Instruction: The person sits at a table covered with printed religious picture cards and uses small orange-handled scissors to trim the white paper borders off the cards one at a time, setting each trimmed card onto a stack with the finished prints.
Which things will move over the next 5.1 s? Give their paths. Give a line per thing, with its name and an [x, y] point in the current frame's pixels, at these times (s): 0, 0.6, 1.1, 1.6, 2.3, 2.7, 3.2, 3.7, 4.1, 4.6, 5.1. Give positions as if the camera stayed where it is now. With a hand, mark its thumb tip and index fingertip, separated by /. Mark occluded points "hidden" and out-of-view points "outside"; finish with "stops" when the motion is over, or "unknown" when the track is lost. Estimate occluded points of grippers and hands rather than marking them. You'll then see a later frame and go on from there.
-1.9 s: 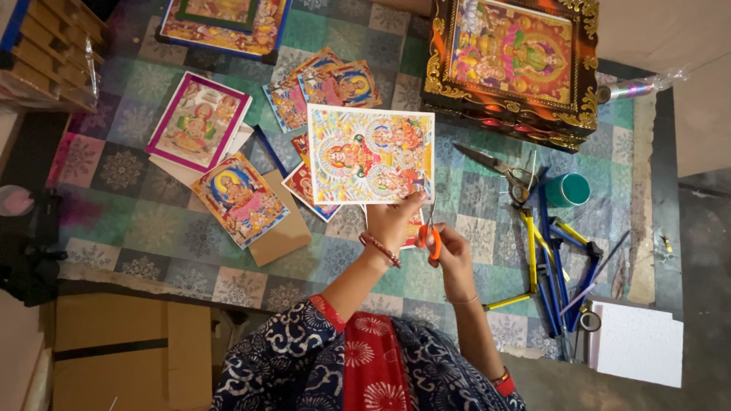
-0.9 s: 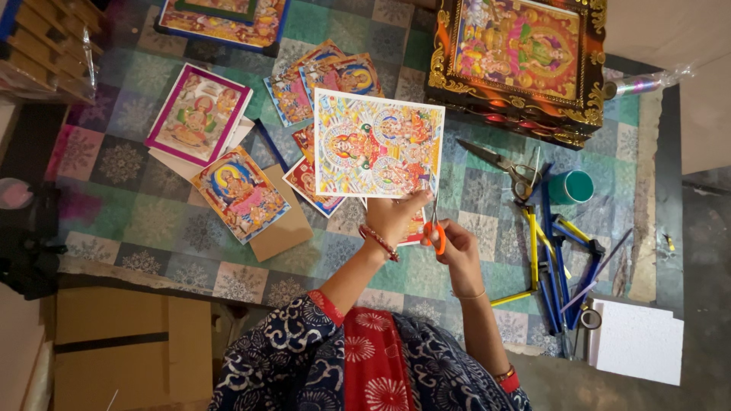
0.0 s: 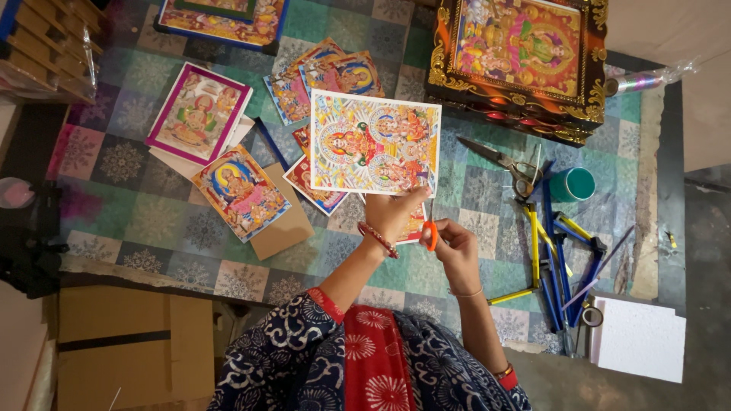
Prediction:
white-bordered picture card of three deities: [375, 144] [380, 142] [380, 143] [383, 142] [378, 149] [376, 161] [367, 191] stops
small orange-handled scissors: [431, 225] [434, 222] [433, 222] [435, 221] [427, 215] [426, 217] [406, 230] [407, 231] [406, 229] [407, 228] [410, 225]
left hand: [426, 190]/[417, 184] [428, 191]/[419, 188] [427, 191]/[419, 182] [429, 193]/[421, 186] [420, 193]/[412, 182] [418, 202]/[410, 192] [407, 212]/[405, 211] [405, 219]/[406, 217] [406, 221]/[404, 221] [392, 208]/[396, 209] [395, 210]/[395, 210]
right hand: [427, 234]/[425, 234] [432, 227]/[429, 231] [430, 228]/[426, 231] [433, 225]/[428, 230] [428, 219]/[423, 226] [425, 220]/[421, 229] [404, 225]/[400, 235] [403, 225]/[400, 236] [405, 224]/[400, 233] [405, 221]/[400, 229] [406, 216]/[402, 231]

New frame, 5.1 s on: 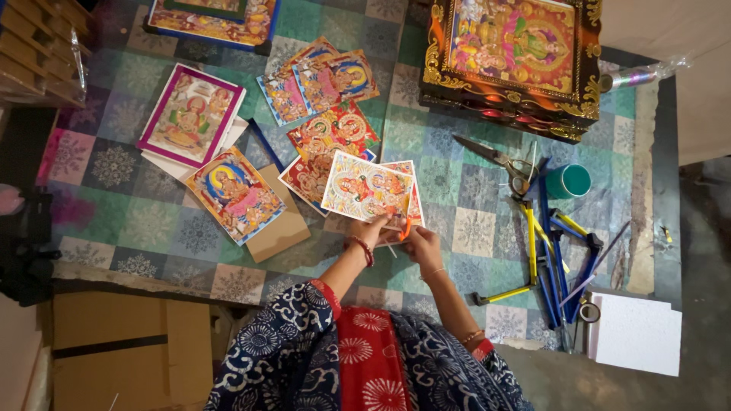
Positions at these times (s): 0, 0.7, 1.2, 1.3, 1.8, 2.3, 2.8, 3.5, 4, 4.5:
white-bordered picture card of three deities: [368, 188] [368, 189] [369, 190] [370, 189] [371, 191] [372, 191] [373, 192] [372, 192] [382, 203] [374, 197]
small orange-handled scissors: [407, 224] [406, 224] [408, 222] [410, 219] [411, 217] [413, 215] [415, 213] [425, 214] [422, 214] [409, 217]
left hand: [391, 209]/[392, 209] [391, 211]/[392, 209] [392, 212]/[393, 212] [393, 213]/[392, 210] [394, 214]/[393, 208] [394, 215]/[390, 207] [395, 216]/[391, 208] [392, 217]/[389, 208] [381, 222]/[383, 221] [375, 216]/[387, 220]
right hand: [403, 215]/[399, 230] [404, 214]/[400, 228] [405, 211]/[401, 226] [406, 208]/[403, 226] [409, 204]/[404, 220] [409, 202]/[408, 222] [411, 201]/[407, 217] [427, 199]/[420, 207] [419, 199]/[416, 207] [408, 205]/[405, 208]

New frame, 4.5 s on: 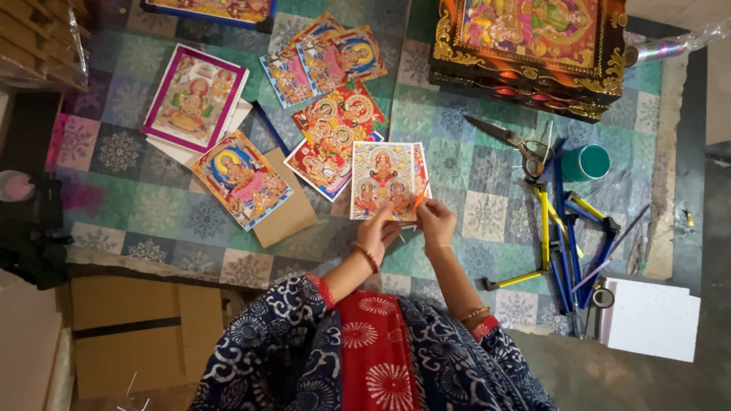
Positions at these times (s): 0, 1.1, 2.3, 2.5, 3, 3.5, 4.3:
small orange-handled scissors: [418, 201] [415, 234] stops
left hand: [383, 200]/[395, 204] [404, 206]/[402, 206] stops
right hand: [417, 188]/[414, 191] [414, 230]/[407, 240] [414, 231]/[408, 241] [413, 232]/[408, 241] [413, 230]/[408, 244] [415, 226]/[407, 239] [414, 227]/[407, 234]

